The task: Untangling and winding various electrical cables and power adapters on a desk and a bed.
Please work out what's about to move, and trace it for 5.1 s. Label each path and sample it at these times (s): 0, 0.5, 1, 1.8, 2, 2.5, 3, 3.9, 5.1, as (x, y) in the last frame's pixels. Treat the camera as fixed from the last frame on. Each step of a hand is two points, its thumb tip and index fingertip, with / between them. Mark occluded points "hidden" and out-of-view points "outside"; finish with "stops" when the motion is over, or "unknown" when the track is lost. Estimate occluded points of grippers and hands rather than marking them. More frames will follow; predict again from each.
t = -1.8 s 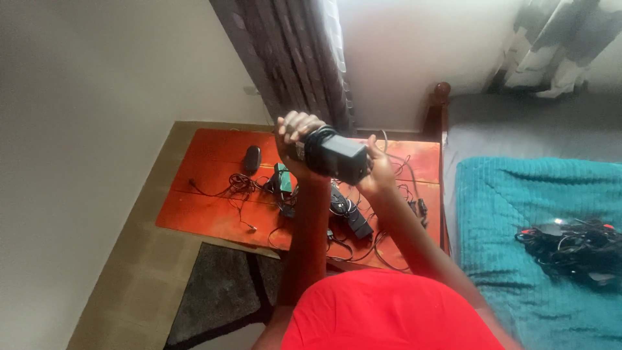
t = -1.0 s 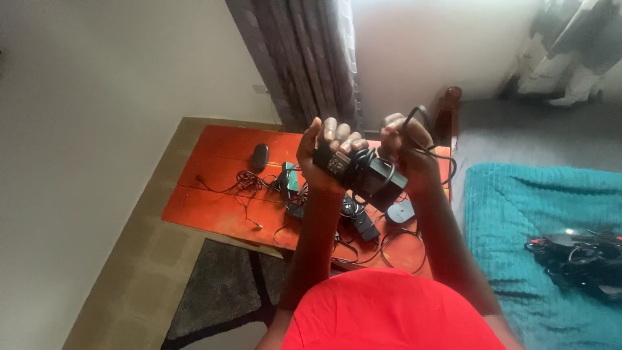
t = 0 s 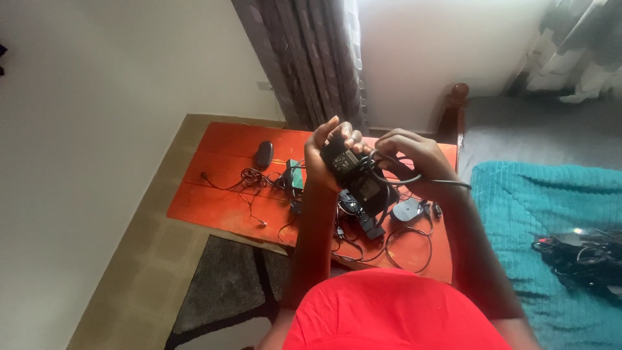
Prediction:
black power adapter with cord: (356, 173) (358, 175) (366, 174) (342, 145) (353, 155) (337, 126) (350, 147) (364, 147) (371, 161)
left hand: (331, 118)/(340, 135) (337, 116)/(343, 133) (343, 117)/(347, 132) (302, 117)/(308, 122) (312, 126)/(319, 129) (283, 117)/(303, 114) (307, 120)/(330, 131) (311, 110)/(327, 126) (344, 114)/(360, 128)
right hand: (377, 163)/(380, 151) (380, 170)/(376, 156) (390, 153)/(392, 154) (382, 170)/(385, 191) (367, 160)/(367, 124) (357, 175)/(355, 172) (383, 144)/(381, 145) (374, 157)/(368, 148) (384, 167)/(376, 150)

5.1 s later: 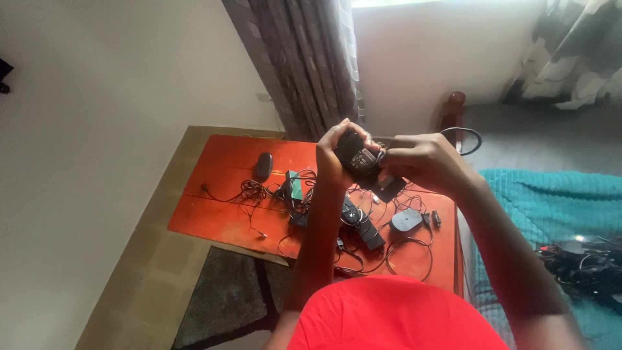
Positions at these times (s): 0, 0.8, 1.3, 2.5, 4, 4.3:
black power adapter with cord: (369, 167) (376, 182) (326, 166) (379, 160) (376, 181) (377, 187)
left hand: (342, 122)/(357, 135) (341, 131)/(348, 147) (285, 130)/(288, 141) (334, 140)/(343, 140) (352, 139)/(370, 161) (353, 135)/(382, 151)
right hand: (382, 173)/(373, 156) (384, 146)/(389, 143) (419, 157)/(413, 164) (377, 162)/(370, 151) (390, 179)/(395, 168) (400, 172)/(392, 166)

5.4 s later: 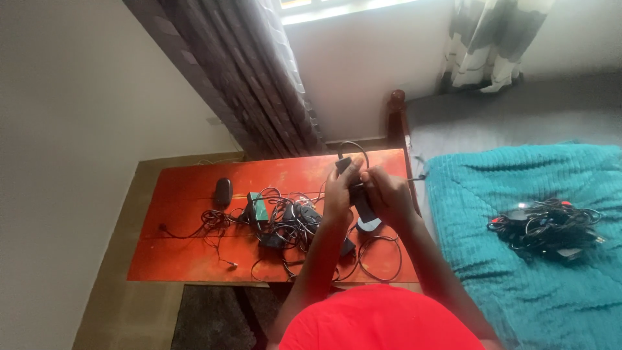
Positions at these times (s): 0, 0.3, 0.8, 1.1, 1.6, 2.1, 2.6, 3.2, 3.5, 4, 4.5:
black power adapter with cord: (357, 191) (347, 190) (349, 192) (344, 190) (345, 189) (355, 195) (346, 188) (357, 192) (343, 186) (336, 186) (343, 184)
left hand: (356, 163)/(356, 162) (335, 161)/(348, 161) (346, 165)/(352, 162) (345, 162)/(347, 160) (338, 164)/(342, 159) (340, 169)/(360, 160) (349, 169)/(345, 159) (364, 172)/(358, 161) (342, 159)/(339, 154) (327, 161)/(333, 155) (345, 167)/(343, 154)
right hand: (362, 179)/(366, 178) (362, 183)/(370, 172) (404, 148)/(393, 149) (417, 155)/(397, 151) (411, 157)/(385, 152) (385, 165)/(364, 166) (390, 163)/(381, 151) (377, 168)/(371, 162) (390, 174)/(379, 167) (390, 187)/(374, 184) (378, 174)/(371, 173)

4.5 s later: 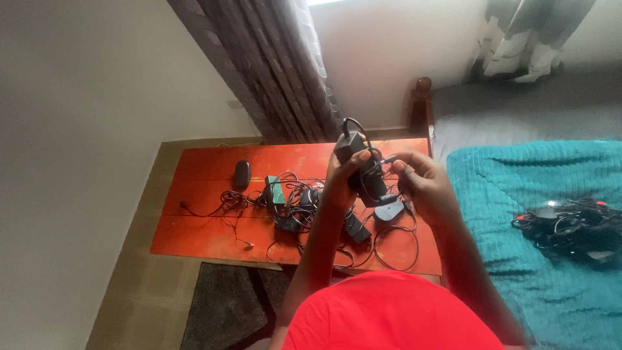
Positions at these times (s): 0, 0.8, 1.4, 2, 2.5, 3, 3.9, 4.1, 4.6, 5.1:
black power adapter with cord: (362, 170) (373, 170) (373, 174) (390, 182) (389, 194) (380, 193) (395, 202) (391, 190) (397, 195) (410, 191)
left hand: (365, 152)/(363, 139) (386, 158)/(374, 149) (386, 159)/(372, 152) (408, 178)/(394, 162) (398, 171)/(398, 170) (384, 167)/(395, 173) (395, 171)/(413, 178) (395, 163)/(408, 168) (410, 178)/(411, 168) (429, 206)/(427, 176)
right hand: (398, 162)/(391, 161) (381, 179)/(383, 162) (397, 164)/(397, 158) (448, 148)/(427, 153) (440, 159)/(432, 145) (400, 206)/(415, 166) (418, 174)/(428, 184) (420, 170)/(439, 169) (463, 135)/(448, 137) (452, 111)/(447, 110)

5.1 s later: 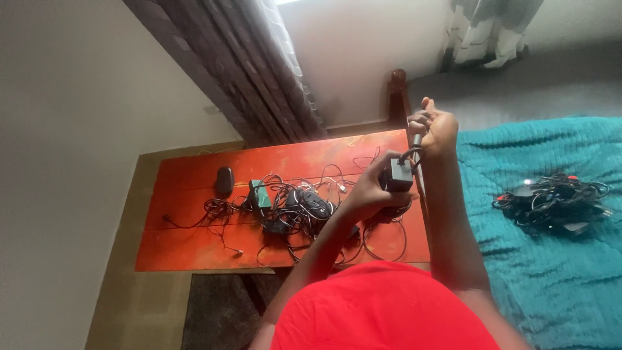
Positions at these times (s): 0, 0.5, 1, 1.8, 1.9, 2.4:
black power adapter with cord: (397, 183) (372, 174) (380, 182) (405, 179) (423, 192) (535, 250)
left hand: (415, 197)/(410, 167) (360, 161)/(370, 155) (366, 145)/(361, 130) (407, 187)/(403, 161) (422, 200)/(415, 167) (438, 229)/(433, 217)
right hand: (431, 100)/(426, 99) (413, 130)/(397, 131) (394, 153)/(377, 156) (429, 173)/(413, 163) (440, 186)/(433, 178) (550, 237)/(558, 257)

